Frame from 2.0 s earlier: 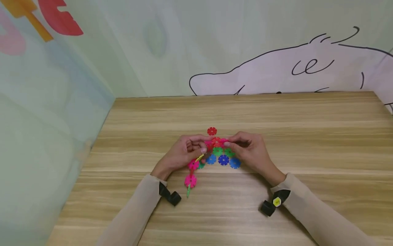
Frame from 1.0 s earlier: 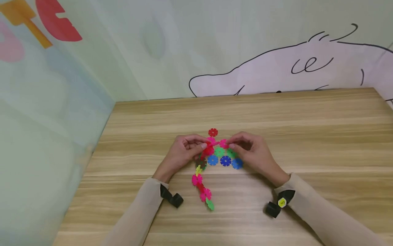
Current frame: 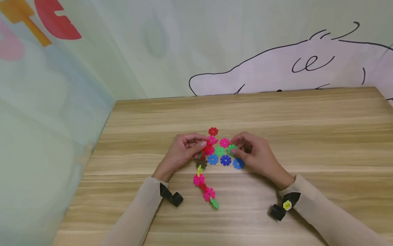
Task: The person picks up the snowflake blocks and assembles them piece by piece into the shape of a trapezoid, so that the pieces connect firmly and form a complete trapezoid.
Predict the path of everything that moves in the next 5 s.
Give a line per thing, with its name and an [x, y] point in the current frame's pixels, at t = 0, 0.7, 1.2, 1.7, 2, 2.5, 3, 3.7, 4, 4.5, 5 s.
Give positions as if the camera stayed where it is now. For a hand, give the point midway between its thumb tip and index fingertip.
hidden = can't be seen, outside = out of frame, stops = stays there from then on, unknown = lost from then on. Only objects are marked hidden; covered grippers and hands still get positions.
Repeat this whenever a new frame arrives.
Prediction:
multicolored snowflake block chain: [200, 171] [202, 173] [202, 174] [201, 173] [195, 172] [195, 176] [198, 178] [189, 165] stops
pink snowflake block: [214, 143] [217, 144] [216, 145] [215, 148] [211, 149] [210, 153] [206, 151] [193, 140] [195, 141] [196, 143] [196, 145]
light green snowflake block: [232, 150] [227, 142] [224, 143] [219, 144] [218, 144] [217, 150] [211, 147] [199, 134] [201, 137] [202, 139] [203, 141]
pink snowflake block: [225, 142] [225, 142] [225, 142] [225, 142] [225, 142] [225, 142] [225, 142] [225, 143] [225, 134] [210, 134] [210, 135]
left hand: [201, 142] [203, 145] [203, 146] [203, 147] [202, 146] [206, 146] [201, 145] [189, 132] [191, 135] [193, 136] [193, 138]
right hand: [223, 147] [219, 139] [217, 139] [213, 142] [212, 142] [211, 143] [217, 138] [216, 143] [215, 135] [203, 133] [203, 134]

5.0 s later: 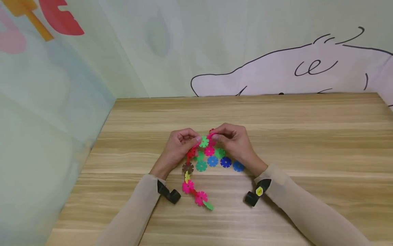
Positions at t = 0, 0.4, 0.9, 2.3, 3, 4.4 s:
multicolored snowflake block chain: [188, 168] [187, 170] [187, 169] [188, 169] [188, 170] [203, 192]
pink snowflake block: [197, 146] [197, 149] [196, 147] [197, 148] [199, 149] [204, 170]
light green snowflake block: [204, 141] [204, 145] [203, 143] [204, 143] [205, 145] [207, 162]
pink snowflake block: [211, 136] [210, 139] [209, 138] [210, 139] [211, 139] [210, 154]
light green snowflake block: [219, 153] [219, 153] [219, 153] [224, 140] [220, 137] [212, 147]
left hand: [194, 139] [194, 141] [193, 138] [195, 138] [197, 140] [204, 144]
right hand: [204, 135] [202, 139] [207, 136] [216, 138] [214, 135] [207, 141]

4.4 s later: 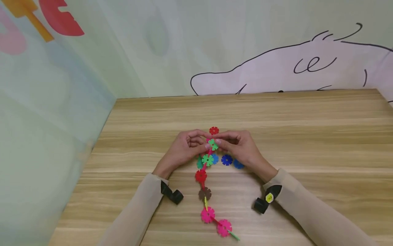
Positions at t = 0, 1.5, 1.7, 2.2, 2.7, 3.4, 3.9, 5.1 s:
multicolored snowflake block chain: [204, 190] [215, 167] [215, 167] [217, 161] [218, 163] [218, 162] [218, 163] [216, 164]
pink snowflake block: [204, 168] [205, 156] [206, 156] [211, 153] [213, 156] stops
light green snowflake block: [208, 160] [202, 148] [203, 148] [207, 146] [209, 149] stops
pink snowflake block: [210, 152] [200, 141] [200, 141] [202, 140] stops
light green snowflake block: [212, 145] [198, 133] [199, 133] stops
dark blue snowflake block: [227, 160] [230, 131] [222, 131] [208, 135] stops
light blue snowflake block: [238, 164] [238, 164] [238, 164] [238, 164] [238, 164] [238, 164] [239, 158] [229, 145]
left hand: [204, 142] [190, 130] [191, 131] stops
right hand: [207, 140] [224, 131] [217, 131] [202, 136] [201, 139] [221, 142] [231, 155] [224, 142]

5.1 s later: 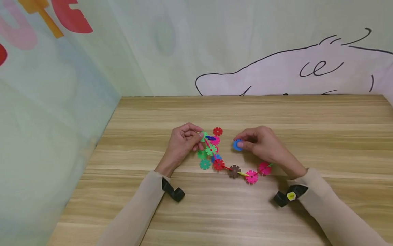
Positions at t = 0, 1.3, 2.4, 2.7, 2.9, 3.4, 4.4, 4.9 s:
light blue snowflake block: [238, 145] [218, 142] [215, 139] stops
red snowflake block: [217, 131] [217, 131] [218, 131] [223, 132] [225, 133] [224, 136] stops
right hand: [228, 143] [209, 139] [211, 131] [215, 130] [217, 130] [219, 137] [216, 141] [216, 139]

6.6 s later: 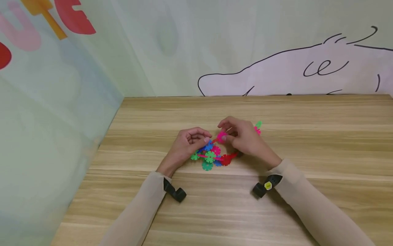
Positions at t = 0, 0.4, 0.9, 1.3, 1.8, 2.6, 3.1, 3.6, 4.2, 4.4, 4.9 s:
light green snowflake block: [195, 156] [196, 153] [195, 153] [194, 154] [193, 155] [190, 157] stops
dark blue snowflake block: [201, 150] [202, 146] [201, 146] [201, 148] hidden hidden [194, 155] stops
light blue snowflake block: [208, 146] [208, 141] [207, 142] [207, 144] [206, 144] [202, 148] [199, 150] [201, 150] [199, 149] stops
red snowflake block: [214, 141] [215, 135] [214, 137] [213, 139] [210, 138] [208, 142] [206, 142] [208, 153] [208, 153] [209, 149] [210, 139]
pink snowflake block: [222, 137] [225, 131] [221, 132] [220, 134] [216, 134] [214, 138] [213, 137] [211, 147] [209, 147] [214, 142] [216, 134]
pink snowflake block: [216, 151] [216, 151] [216, 151] [216, 151] [216, 151] [216, 151] [215, 148] [220, 144] stops
right hand: [214, 132] [217, 129] [215, 130] [212, 132] [208, 131] [212, 129] [207, 144] [209, 141] [204, 146] [208, 141] [210, 134]

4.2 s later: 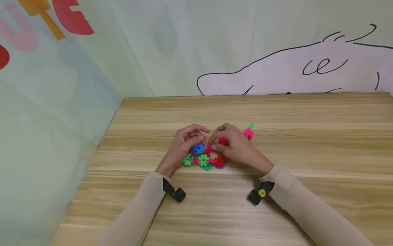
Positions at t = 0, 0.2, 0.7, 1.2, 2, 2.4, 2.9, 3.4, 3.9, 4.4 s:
red snowflake block: [207, 152] [208, 148] [209, 139] [205, 141] [203, 143] [204, 142] [204, 142] [205, 143] hidden hidden
pink snowflake block: [209, 147] [213, 142] [216, 134] [211, 134] stops
right hand: [203, 145] [207, 141] [209, 134] [205, 134] [202, 136] [210, 131] [211, 143] [213, 143] [214, 144] [217, 135]

